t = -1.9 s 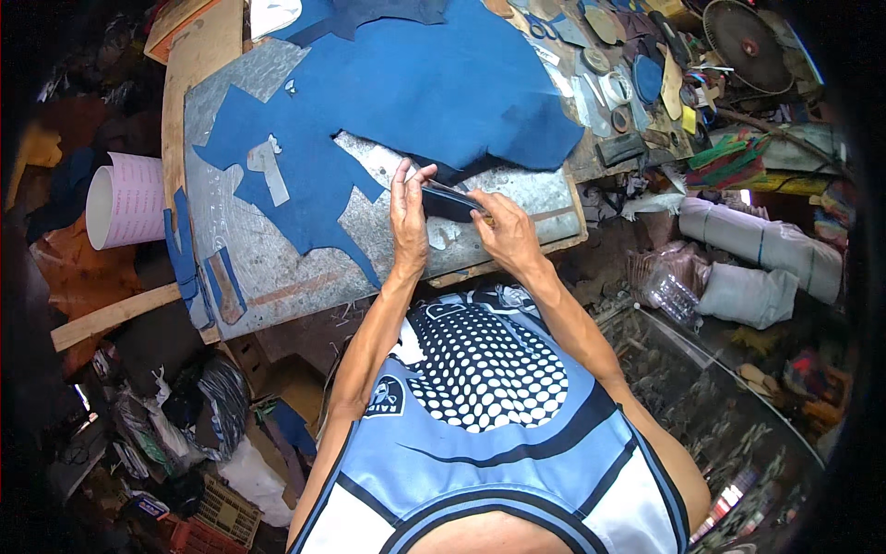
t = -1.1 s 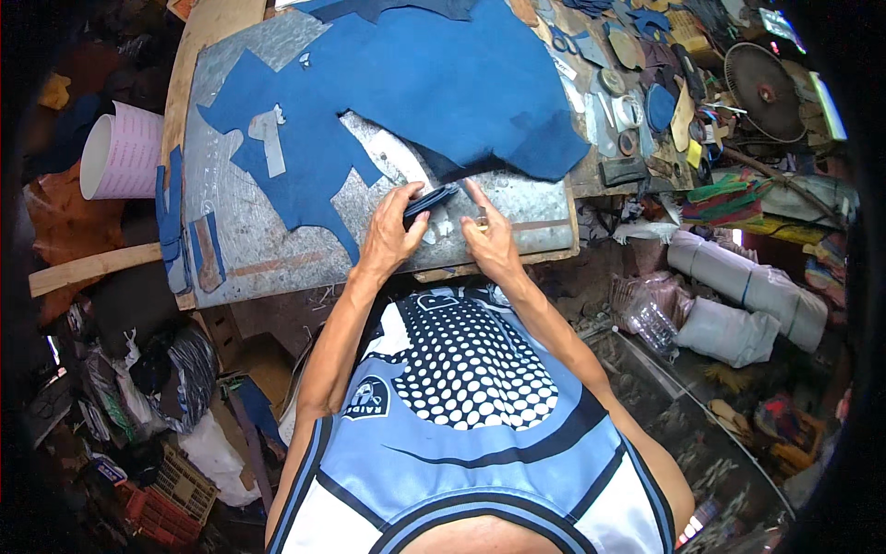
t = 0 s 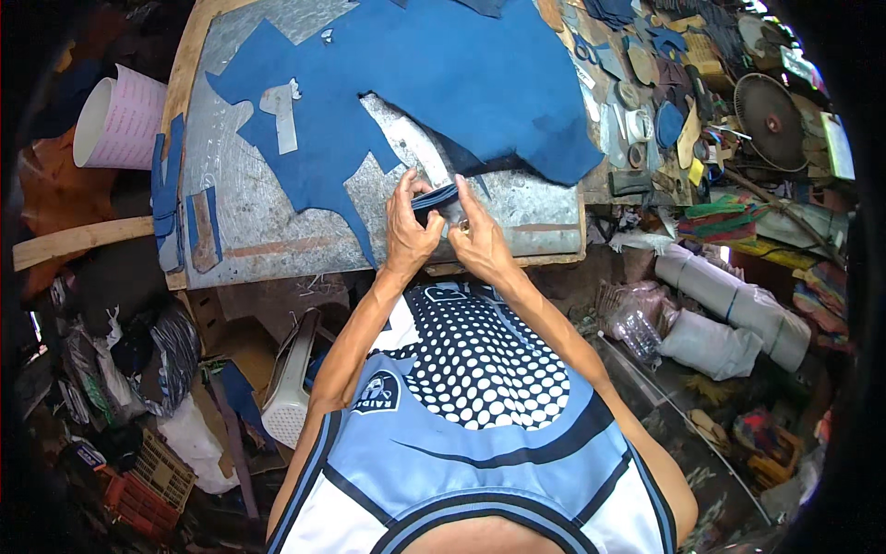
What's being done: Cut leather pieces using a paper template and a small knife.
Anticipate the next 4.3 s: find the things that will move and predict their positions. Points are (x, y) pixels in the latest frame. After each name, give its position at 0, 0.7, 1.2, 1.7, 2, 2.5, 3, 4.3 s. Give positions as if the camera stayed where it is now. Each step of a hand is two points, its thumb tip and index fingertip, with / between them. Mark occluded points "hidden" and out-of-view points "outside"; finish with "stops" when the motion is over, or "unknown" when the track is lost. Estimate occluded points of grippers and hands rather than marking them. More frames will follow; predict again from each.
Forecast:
stack of cut leather pieces with gray top: (435, 198) (453, 198) (445, 204) (451, 184) (526, 143) (615, 60) (610, 65) hidden
small knife: hidden hidden (469, 254) (549, 175) (584, 140) (623, 100) (625, 102) (452, 220)
left hand: (430, 212)/(415, 172) (449, 229)/(446, 188) (436, 214)/(432, 195) (450, 202)/(449, 179) (433, 209)/(425, 185) (423, 230)/(421, 208) (433, 245)/(427, 215) (284, 198)/(264, 182)
right hand: (459, 226)/(462, 178) (474, 209)/(471, 190) (456, 215)/(458, 187) (473, 210)/(474, 194) (553, 161)/(556, 145) (626, 67)/(630, 63) (618, 72)/(620, 74) (425, 228)/(426, 222)

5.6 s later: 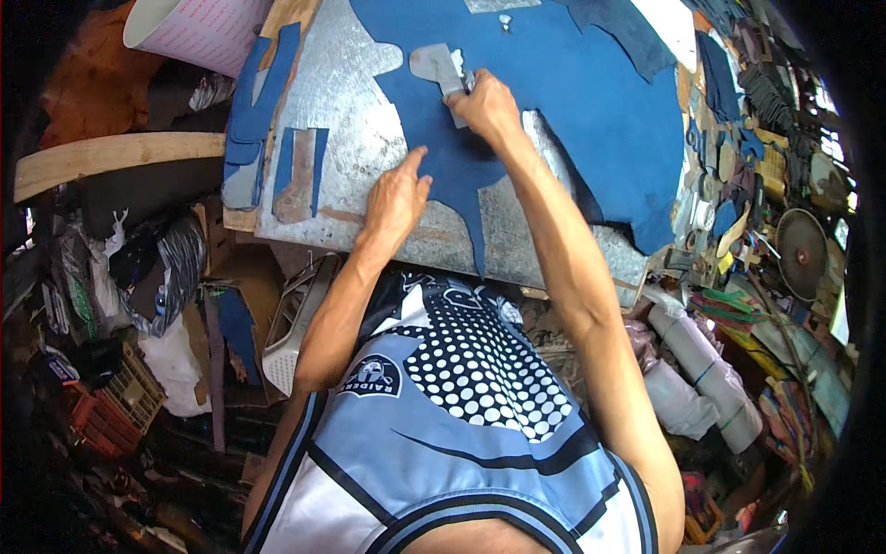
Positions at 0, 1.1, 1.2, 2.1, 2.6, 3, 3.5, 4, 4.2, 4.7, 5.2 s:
long curved paper template: (552, 155) (560, 182) (565, 183) (543, 186) (538, 196) (524, 199) (492, 194) (417, 149) stops
small angled gray template: (444, 78) (588, 79) stops
small knife: hidden hidden hidden (555, 280) (555, 286) (560, 305) (516, 270) (471, 237) (470, 237) (469, 235) (467, 228)
left hand: (426, 180)/(420, 151) (490, 199)/(478, 151) (483, 164)/(468, 118) (384, 169)/(366, 146) (265, 122)/(247, 103) (372, 183)/(351, 143) (459, 208)/(460, 200) (384, 116)/(363, 83) (394, 132)/(373, 82) stops
right hand: (450, 96)/(470, 86) (548, 259)/(570, 242) (552, 258)/(571, 242) (565, 244)/(559, 242) (561, 254)/(558, 243) (565, 265)/(558, 254) (517, 265)/(515, 241) (454, 204)/(451, 184) (453, 200)/(449, 183) stops

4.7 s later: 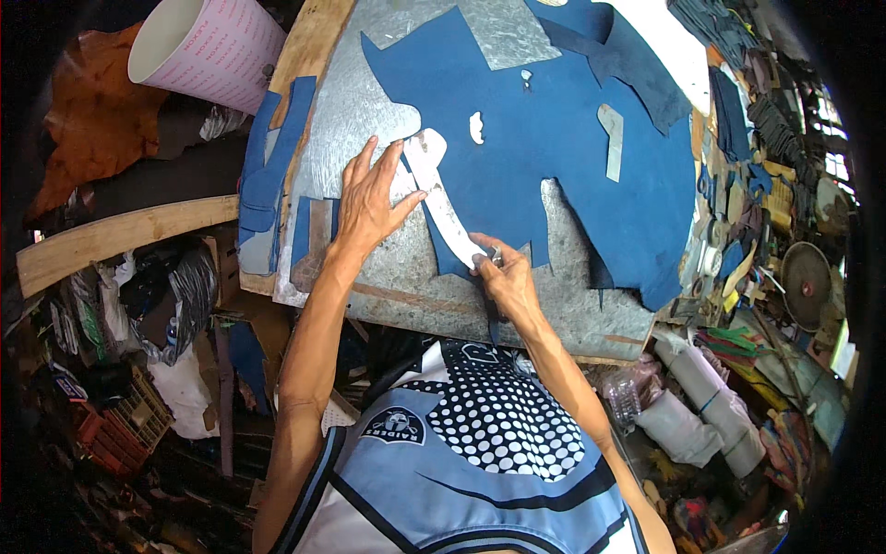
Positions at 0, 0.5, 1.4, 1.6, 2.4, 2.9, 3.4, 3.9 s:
long curved paper template: (440, 202) (440, 205) (447, 206) (479, 218) (533, 122) (469, 133) (411, 154) (408, 159)
small knife: (493, 296) (491, 289) (499, 292) (536, 302) (540, 170) (507, 137) hidden hidden
left hand: (420, 196)/(400, 140) (422, 196)/(401, 143) (417, 160)/(404, 123) (413, 135)/(406, 119) (409, 147)/(411, 138) (395, 208)/(396, 201) (405, 168)/(353, 136) (411, 172)/(358, 140)
right hand: (479, 259)/(472, 241) (479, 257)/(474, 239) (486, 258)/(481, 241) (531, 268)/(528, 254) (522, 153)/(527, 137) (485, 138)/(478, 118) (429, 158)/(417, 133) (441, 172)/(424, 148)

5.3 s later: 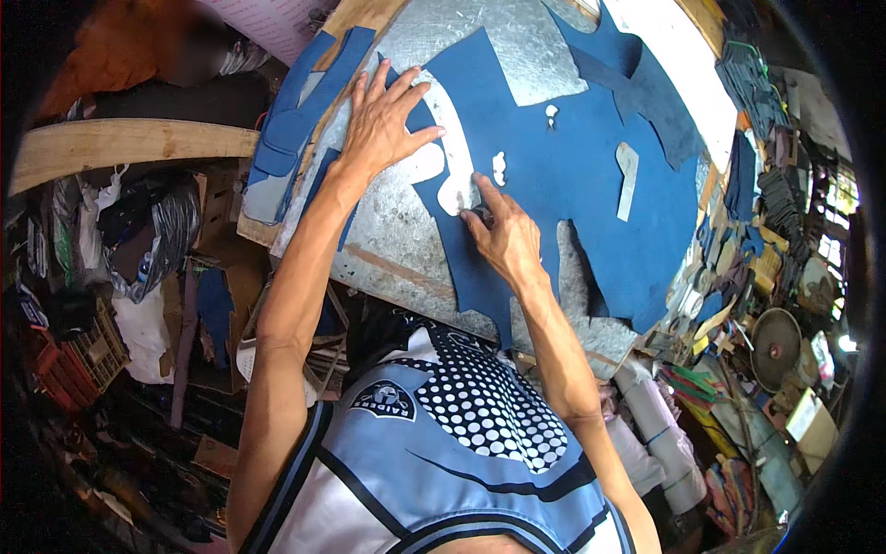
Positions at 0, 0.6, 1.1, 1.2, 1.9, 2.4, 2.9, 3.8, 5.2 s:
long curved paper template: (451, 140) (455, 141) (453, 134) (452, 133) (453, 140) (446, 135) (450, 136) (457, 143) (459, 191)
small knife: hidden hidden hidden hidden hidden hidden hidden (514, 223) (423, 93)
left hand: (441, 134)/(424, 84) (436, 131)/(420, 88) (432, 126)/(415, 84) (431, 131)/(414, 88) (433, 129)/(423, 89) (430, 129)/(420, 90) (433, 130)/(422, 92) (442, 125)/(434, 97) (499, 45)/(443, 56)
right hand: (469, 216)/(481, 178) (472, 216)/(482, 176) (471, 211)/(481, 170) (471, 211)/(480, 171) (449, 213)/(477, 170) (451, 213)/(476, 172) (453, 212)/(477, 170) (513, 185)/(511, 180) (432, 110)/(432, 92)

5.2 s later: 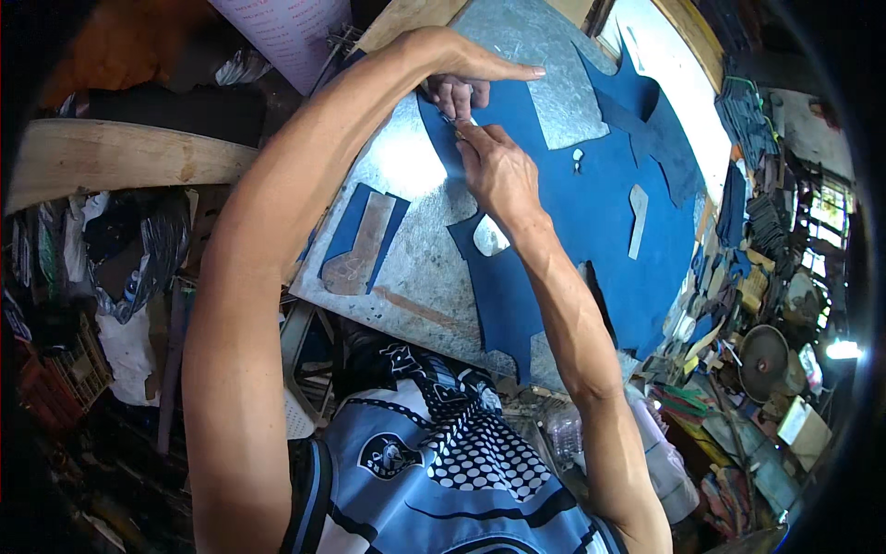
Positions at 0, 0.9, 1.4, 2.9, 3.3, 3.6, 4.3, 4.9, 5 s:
long curved paper template: (489, 233) (482, 160) (486, 172) (488, 193) (488, 189) (488, 185) (487, 193) (482, 179) (480, 180)
small knife: (455, 127) (483, 181) (488, 217) (466, 262) (474, 266) (483, 267) (494, 265) (498, 258) (496, 257)
left hand: (547, 89)/(473, 88) (458, 170)/(469, 150) (466, 210)/(478, 190) (470, 207)/(481, 193) (468, 207)/(481, 194) (472, 213)/(480, 192) (468, 224)/(478, 185) stops
right hand: (465, 146)/(464, 126) (489, 190)/(486, 174) (495, 232)/(493, 216) (460, 266)/(471, 256) (472, 276)/(479, 262) (482, 279)/(485, 258) (497, 277)/(493, 256) (514, 271)/(503, 254) (516, 269)/(504, 252)

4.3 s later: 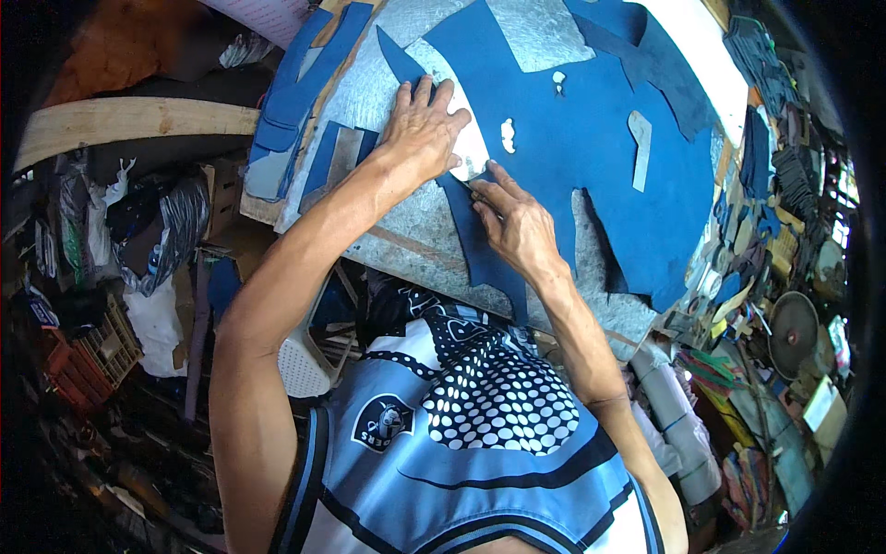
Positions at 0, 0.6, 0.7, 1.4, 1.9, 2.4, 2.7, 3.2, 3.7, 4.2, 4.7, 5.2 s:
long curved paper template: (468, 125) (461, 112) (460, 112) (458, 108) (455, 105) (464, 113) (464, 116) (465, 118) (457, 112) (454, 110) (465, 111) (466, 112)
small knife: (479, 195) (482, 188) (481, 187) (494, 172) (528, 144) (450, 49) (449, 56) (448, 63) (496, 184) (510, 207) (436, 40) (432, 45)
left hand: (452, 157)/(458, 118) (452, 159)/(458, 120) (451, 159)/(457, 120) (457, 165)/(457, 120) (459, 162)/(456, 120) (466, 144)/(434, 72) (468, 145)/(433, 71) (467, 146)/(434, 73) (462, 143)/(430, 67) (460, 138)/(431, 66) (465, 140)/(439, 79) (468, 140)/(442, 79)
right hand: (483, 207)/(477, 187) (500, 200)/(488, 184) (504, 199)/(489, 182) (520, 170)/(502, 162) (554, 146)/(535, 136) (459, 57)/(455, 40) (456, 63)/(451, 46) (456, 67)/(449, 51) (501, 193)/(503, 174) (515, 214)/(519, 194) (446, 37)/(430, 29) (440, 44)/(422, 38)

